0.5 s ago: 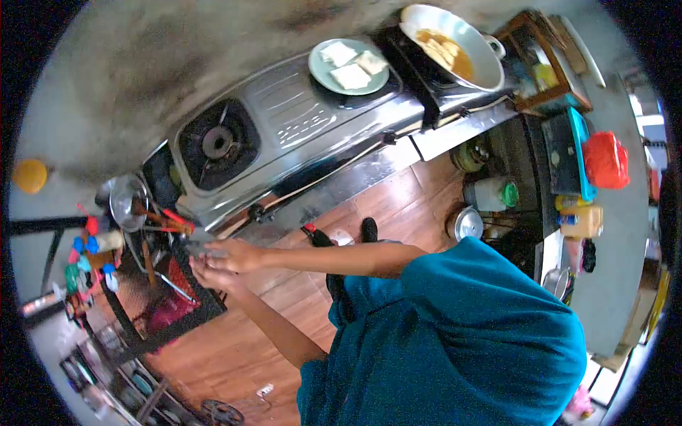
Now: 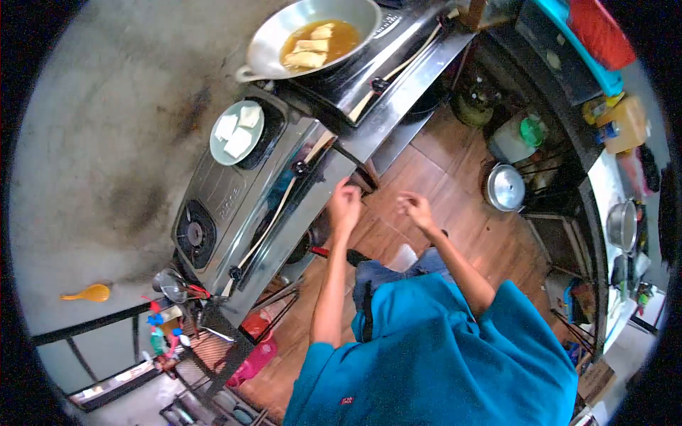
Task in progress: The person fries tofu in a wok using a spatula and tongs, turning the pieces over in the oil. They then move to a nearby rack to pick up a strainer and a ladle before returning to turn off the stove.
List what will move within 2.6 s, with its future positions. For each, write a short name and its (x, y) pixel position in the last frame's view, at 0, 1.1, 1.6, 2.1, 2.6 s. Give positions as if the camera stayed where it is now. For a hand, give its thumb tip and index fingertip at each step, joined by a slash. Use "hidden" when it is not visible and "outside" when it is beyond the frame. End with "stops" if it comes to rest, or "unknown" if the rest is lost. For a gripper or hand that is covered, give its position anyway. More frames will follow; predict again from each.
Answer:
left hand: (355, 190)/(346, 178) (374, 82)/(376, 93) (376, 83)/(366, 88) (460, 149)/(462, 152) (486, 183)/(481, 187)
right hand: (399, 198)/(396, 193) (481, 285)/(481, 281) (479, 293)/(478, 290) (505, 264)/(506, 264) (505, 204)/(505, 196)

